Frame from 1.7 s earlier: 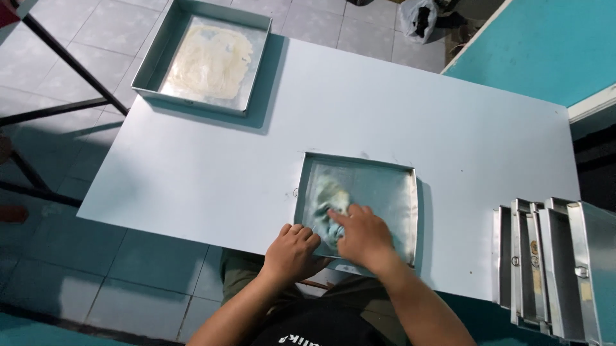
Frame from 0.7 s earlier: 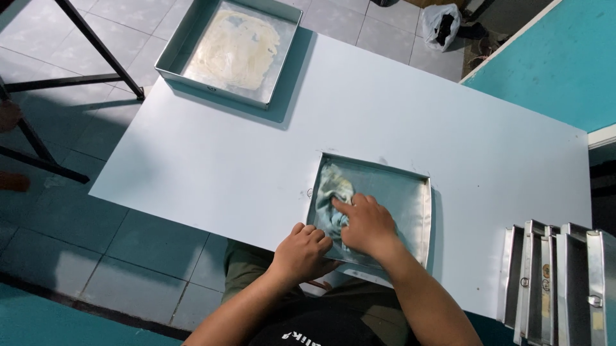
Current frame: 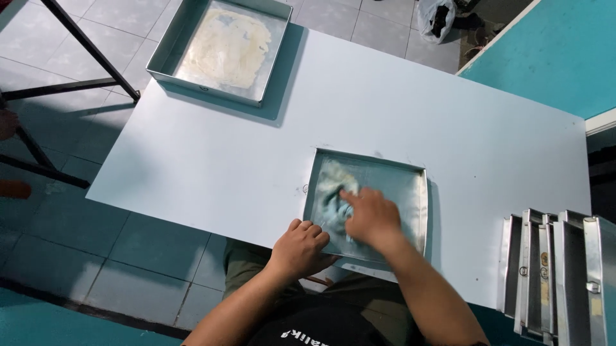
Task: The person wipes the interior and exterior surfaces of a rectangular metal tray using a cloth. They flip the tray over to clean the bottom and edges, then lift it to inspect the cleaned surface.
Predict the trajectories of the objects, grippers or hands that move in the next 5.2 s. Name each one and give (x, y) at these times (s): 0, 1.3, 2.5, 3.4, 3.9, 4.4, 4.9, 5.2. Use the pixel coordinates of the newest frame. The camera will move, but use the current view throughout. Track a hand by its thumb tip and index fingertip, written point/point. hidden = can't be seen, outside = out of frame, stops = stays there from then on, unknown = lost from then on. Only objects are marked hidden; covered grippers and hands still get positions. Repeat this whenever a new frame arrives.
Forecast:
shallow rectangular metal tray: (366, 207) (356, 201) (384, 204) (363, 212) (371, 211) (361, 210) stops
light blue cloth: (337, 200) (350, 226) (436, 248) (490, 301) (467, 273) (409, 230) (418, 193) (404, 200)
left hand: (332, 256)/(322, 244) (335, 256)/(315, 227) (313, 189)/(318, 167) (298, 210)/(310, 196) (320, 215)/(328, 201) (358, 260)/(380, 245) (366, 262)/(383, 244) (365, 257)/(384, 243)
right hand: (354, 219)/(343, 199) (376, 242)/(345, 233) (459, 263)/(452, 212) (529, 309)/(508, 268) (484, 286)/(480, 251) (391, 240)/(402, 218) (405, 184)/(410, 178) (393, 200)/(392, 189)

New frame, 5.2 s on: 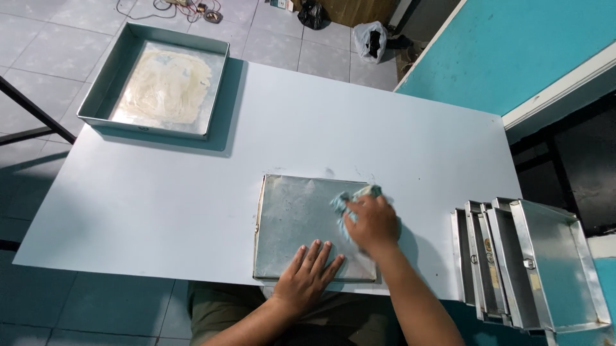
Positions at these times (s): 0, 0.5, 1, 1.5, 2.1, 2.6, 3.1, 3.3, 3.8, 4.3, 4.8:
light blue cloth: (358, 211) (371, 200) (360, 218) (354, 207) (358, 205) (373, 212) (373, 216) (368, 237) (365, 226) (366, 217) (369, 215)
right hand: (347, 214)/(346, 203) (360, 194)/(361, 186) (353, 219)/(354, 211) (342, 203)/(342, 195) (345, 201)/(345, 192) (360, 206)/(361, 199) (367, 214)/(369, 206) (359, 247)/(354, 237) (353, 236)/(351, 227) (356, 227)/(355, 217) (358, 224)/(359, 213)

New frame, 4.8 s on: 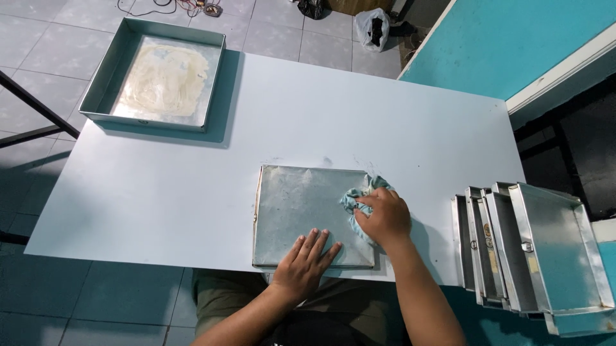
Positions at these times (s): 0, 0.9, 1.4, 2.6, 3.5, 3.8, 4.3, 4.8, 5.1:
light blue cloth: (368, 202) (364, 233) (357, 229) (355, 218) (346, 200) (346, 190) (322, 186) (305, 178) (302, 168)
right hand: (357, 211)/(357, 201) (358, 249)/(356, 240) (354, 250)/(348, 241) (349, 230)/(349, 220) (343, 217)/(341, 208) (333, 205)/(327, 194) (312, 205)/(306, 195) (287, 191)/(287, 188) (285, 172)/(287, 167)

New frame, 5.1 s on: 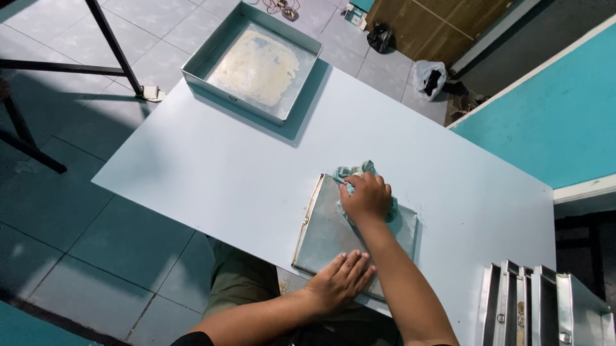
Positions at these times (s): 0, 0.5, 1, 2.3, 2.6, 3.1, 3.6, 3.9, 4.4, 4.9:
light blue cloth: (360, 187) (354, 183) (355, 183) (352, 192) (350, 202) (362, 201) (376, 200) (358, 208) (368, 207) (370, 198)
right hand: (343, 186)/(346, 182) (335, 180)/(338, 178) (336, 181)/(340, 182) (342, 191)/(344, 191) (335, 211)/(337, 209) (358, 197)/(357, 198) (366, 202)/(368, 200) (348, 219)/(349, 218) (359, 210)/(360, 208) (361, 198)/(362, 196)

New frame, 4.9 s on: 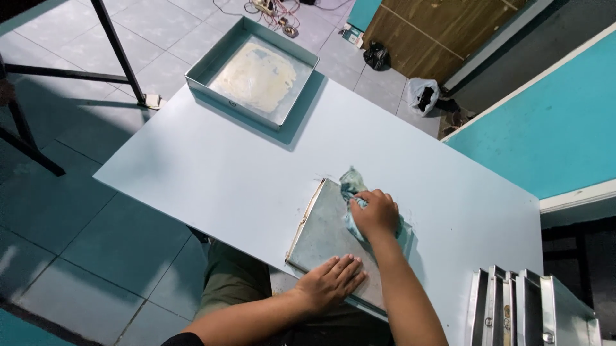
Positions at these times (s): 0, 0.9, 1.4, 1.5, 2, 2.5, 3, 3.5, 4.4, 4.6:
light blue cloth: (362, 202) (342, 184) (343, 197) (335, 203) (313, 221) (337, 229) (329, 224) (394, 251) (362, 228) (393, 242)
right hand: (353, 201)/(355, 200) (328, 181)/(331, 181) (335, 199)/(338, 195) (324, 213)/(326, 210) (308, 236)/(309, 232) (332, 233)/(333, 231) (326, 234)/(327, 231) (385, 259)/(386, 259) (349, 231)/(348, 227) (383, 242)/(383, 238)

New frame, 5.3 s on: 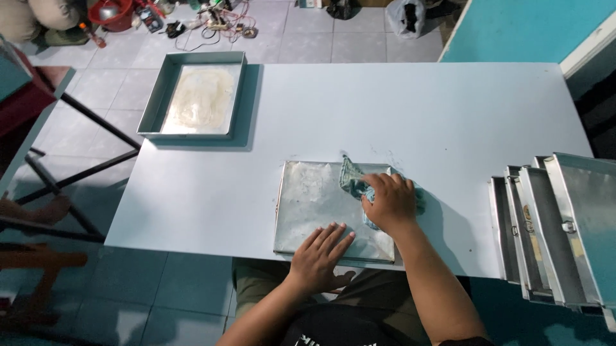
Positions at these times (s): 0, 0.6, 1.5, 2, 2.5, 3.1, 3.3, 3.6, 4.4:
light blue cloth: (373, 192) (375, 199) (371, 198) (371, 199) (308, 209) (373, 216) (324, 217) (307, 214) (312, 220)
left hand: (353, 271)/(353, 235) (280, 241)/(271, 240) (274, 216)/(269, 208) (269, 210)/(268, 211) stops
right hand: (364, 198)/(363, 180) (369, 199)/(364, 193) (369, 200)/(362, 193) (368, 201)/(362, 193) (295, 218)/(289, 214) (368, 220)/(363, 212) (317, 219)/(310, 214) (294, 221)/(289, 217) (298, 230)/(290, 226)

